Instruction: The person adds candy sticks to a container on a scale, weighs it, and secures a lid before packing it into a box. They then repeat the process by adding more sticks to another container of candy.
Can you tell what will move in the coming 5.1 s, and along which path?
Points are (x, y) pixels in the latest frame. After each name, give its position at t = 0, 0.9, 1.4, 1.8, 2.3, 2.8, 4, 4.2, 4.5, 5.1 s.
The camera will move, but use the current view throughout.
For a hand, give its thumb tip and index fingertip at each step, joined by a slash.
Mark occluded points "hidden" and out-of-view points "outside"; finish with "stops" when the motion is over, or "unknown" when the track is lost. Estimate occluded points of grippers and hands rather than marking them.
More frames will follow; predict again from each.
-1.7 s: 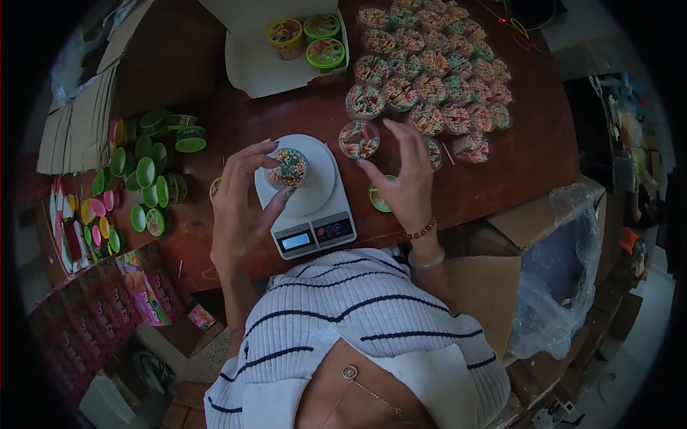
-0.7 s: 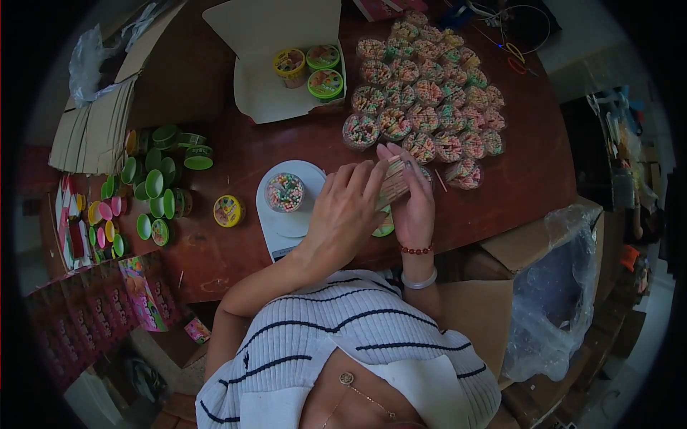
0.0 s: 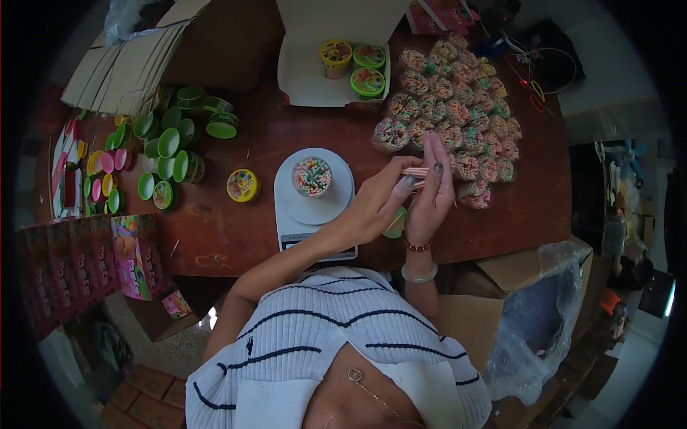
clear jar full of candy sticks: (311, 177) (311, 165) (316, 172) (319, 179) (303, 177) (303, 177) (331, 205) (333, 192) (345, 184) (327, 68)
clear jar partly filled with candy sticks: (416, 178) (400, 177) stops
yellow lid with picture label: (243, 186) (243, 186) (243, 186) (243, 186) (243, 186) (239, 187) (302, 195) (313, 184) (322, 174) (325, 56)
small bunch of candy sticks: (414, 172) (269, 162) (303, 159) hidden hidden hidden hidden hidden hidden hidden
left hand: (409, 183)/(414, 160) (253, 169)/(258, 153) (293, 168)/(299, 153) (305, 168)/(312, 139) (249, 196)/(240, 163) (250, 200)/(232, 170) (324, 212)/(318, 175) (329, 194)/(320, 157) (349, 186)/(338, 153) (340, 91)/(327, 62)
right hand: (438, 165)/(435, 137) (291, 184)/(318, 145) (295, 187)/(321, 149) (295, 191)/(323, 147) (350, 195)/(374, 157) (432, 190)/(437, 174) (355, 167)/(312, 171) (368, 158)/(303, 160) (378, 159)/(334, 155) (343, 87)/(325, 87)

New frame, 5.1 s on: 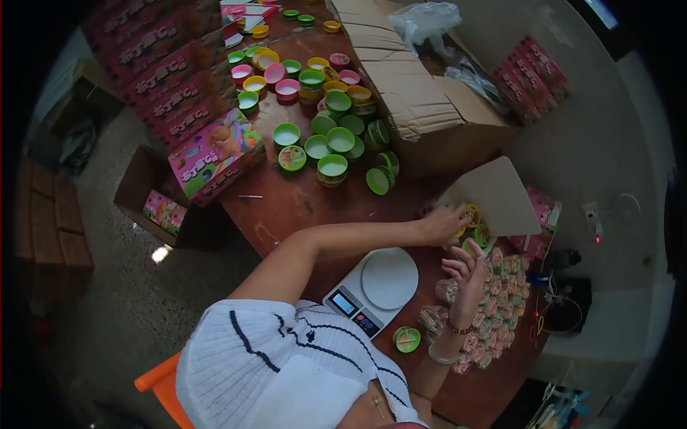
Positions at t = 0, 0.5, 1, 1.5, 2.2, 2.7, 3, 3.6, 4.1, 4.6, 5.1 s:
clear jar full of candy sticks: (464, 222) (452, 232) stops
clear jar partly filled with candy sticks: (447, 291) (447, 291) (447, 291) (447, 291) (447, 291) (447, 291) (447, 291) (447, 291) (447, 291) (454, 324) (432, 294)
yellow lid with picture label: (470, 216) (458, 228) stops
clear jar full of candy sticks: hidden hidden hidden hidden (460, 362) (421, 300) (404, 283) stops
pink lid with picture label: (339, 60) (339, 60) (339, 60) (339, 60) (338, 109) (338, 199) (338, 265) (340, 248) stops
pile of green, pink and yellow lids: (322, 113) (312, 102) (317, 122) (335, 157) (338, 162) stops
left hand: (456, 242)/(467, 220) (282, 67)/(277, 60) (309, 84)/(292, 83) (338, 74)/(330, 72) (325, 66)/(319, 53) (334, 222)/(364, 179) (336, 281)/(357, 247) (338, 261)/(363, 240) (409, 340)/(423, 336) (444, 333)/(469, 312) (436, 252)/(456, 268)
right hand: (484, 257)/(467, 241) (342, 91)/(339, 83) (328, 83)/(335, 84) (349, 149)/(357, 130) (454, 367)/(477, 373) (410, 305)/(443, 298) (408, 305)/(441, 296) (439, 336)/(450, 331) (407, 350)/(431, 344) (449, 346)/(464, 343) (425, 307)/(460, 287)

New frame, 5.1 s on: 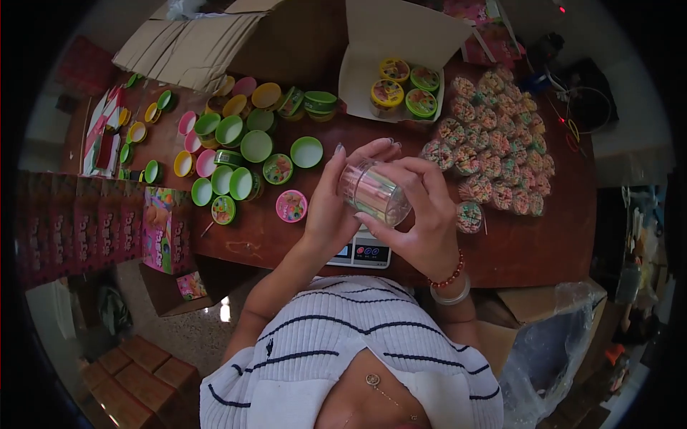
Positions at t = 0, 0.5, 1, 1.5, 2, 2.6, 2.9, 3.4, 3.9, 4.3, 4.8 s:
clear jar partly filled with candy sticks: (376, 192) (387, 172) (446, 200) (431, 196) (423, 195) stops
small bunch of candy sticks: hidden (373, 165) (378, 157) (383, 150) (388, 142) (343, 171) (347, 170) (354, 168) (360, 167) (360, 165) (344, 171)
left hand: (339, 147)/(386, 142) (355, 134)/(362, 156) (447, 182)/(445, 177) (455, 185)/(445, 172) (406, 124)/(384, 120) (354, 156)/(333, 155) (364, 146)/(345, 148) (366, 166)/(360, 157) (358, 176)/(361, 156) (350, 172)/(354, 157) (327, 171)/(329, 161)
right hand: (372, 216)/(385, 168) (374, 193)/(398, 152) (426, 198)/(449, 175) (415, 200)/(445, 184) (349, 209)/(374, 169) (344, 193)/(360, 160) (338, 193)/(359, 164) (348, 196)/(372, 157) (375, 176)/(374, 165) (373, 170)/(372, 160) (362, 169)/(363, 159)

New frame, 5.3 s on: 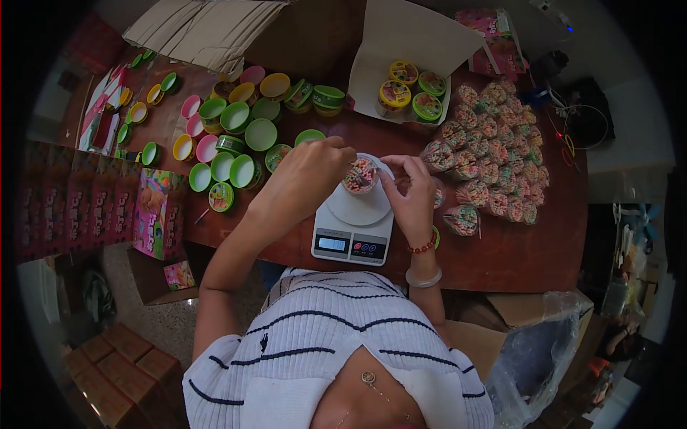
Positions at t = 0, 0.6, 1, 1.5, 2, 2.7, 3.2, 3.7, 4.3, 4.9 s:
small bunch of candy sticks: (352, 165) (355, 171) (352, 165) (358, 179) hidden hidden hidden hidden hidden hidden
left hand: (338, 169)/(345, 161) (347, 165)/(346, 155) (340, 158)/(343, 149) (354, 180)/(355, 169) (362, 184)/(362, 175) (312, 180)/(313, 169) (302, 177)/(300, 169) (303, 160)/(303, 149) (327, 176)/(329, 164) (302, 192)/(301, 174)
right hand: (382, 173)/(385, 160) (386, 178)/(389, 163) (397, 174)/(399, 164) (416, 177)/(418, 171) unknown

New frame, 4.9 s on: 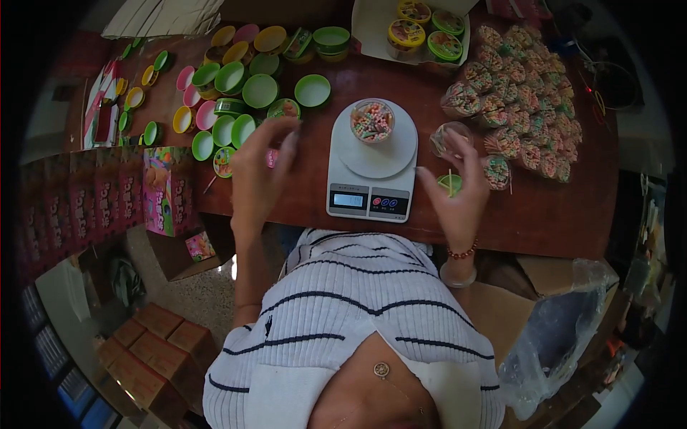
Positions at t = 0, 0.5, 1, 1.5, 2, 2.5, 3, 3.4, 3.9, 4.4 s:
clear jar full of candy sticks: (371, 121) (367, 115) (379, 123) (382, 139) (423, 153) (451, 129) (403, 9) (384, 5) (377, 13) (377, 13)
pink lid with picture label: (272, 159) (281, 144) (348, 113) (357, 122) (409, 140) (445, 111) outside outside (378, 3) (378, 3)
clear jar full of candy sticks: (494, 173) (494, 173) (494, 173) (494, 173) (494, 173) (494, 173) (490, 179) (373, 131) stops
left hand: (305, 145)/(303, 126) (297, 149)/(269, 124) (363, 120)/(354, 82) (380, 143)/(374, 96) (427, 159)/(415, 111) (453, 122)/(452, 79) (422, 3)/outside (401, 5)/outside (399, 51)/(395, 35) (451, 133)/(444, 119)
right hand: (426, 167)/(450, 133) (351, 134)/(372, 89) (359, 139)/(381, 97) (416, 121)/(397, 96) (444, 145)/(425, 124) (485, 148)/(488, 137) (472, 181)/(514, 169) (357, 153)/(391, 111) (470, 160)/(497, 140) (447, 162)/(477, 125)

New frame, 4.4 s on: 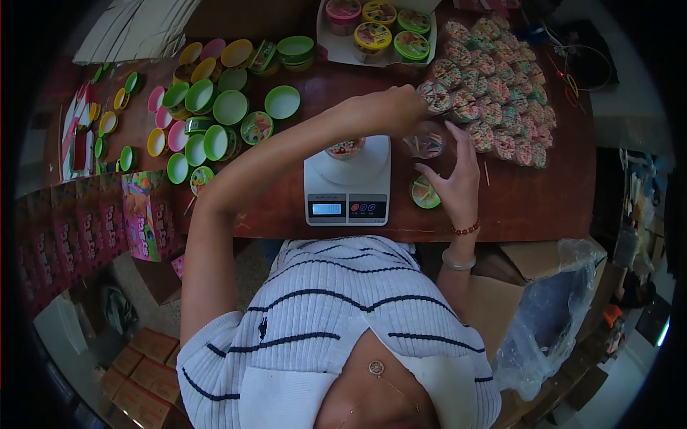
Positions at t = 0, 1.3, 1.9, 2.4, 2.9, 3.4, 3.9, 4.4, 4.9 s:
clear jar partly filled with candy sticks: (423, 140) (370, 132) (363, 110) (451, 126) (459, 135) (415, 110) (437, 111) (429, 145) (413, 130)
small bunch of candy sticks: hidden hidden hidden hidden hidden hidden (423, 85) (378, 100) (321, 123)
left hand: (423, 132)/(415, 119) (314, 105)/(354, 87) (325, 81)/(335, 93) (445, 101)/(426, 96) (452, 114)/(445, 105) (389, 77)/(413, 82) (412, 88)/(404, 96) (434, 134)/(438, 130) (318, 110)/(330, 100)
right hand: (421, 161)/(448, 123) (352, 154)/(363, 97) (340, 133)/(348, 77) (421, 126)/(462, 101) (437, 134)/(477, 115) (410, 128)/(410, 83) (420, 126)/(439, 82) (412, 151)/(439, 126) (326, 163)/(345, 114)

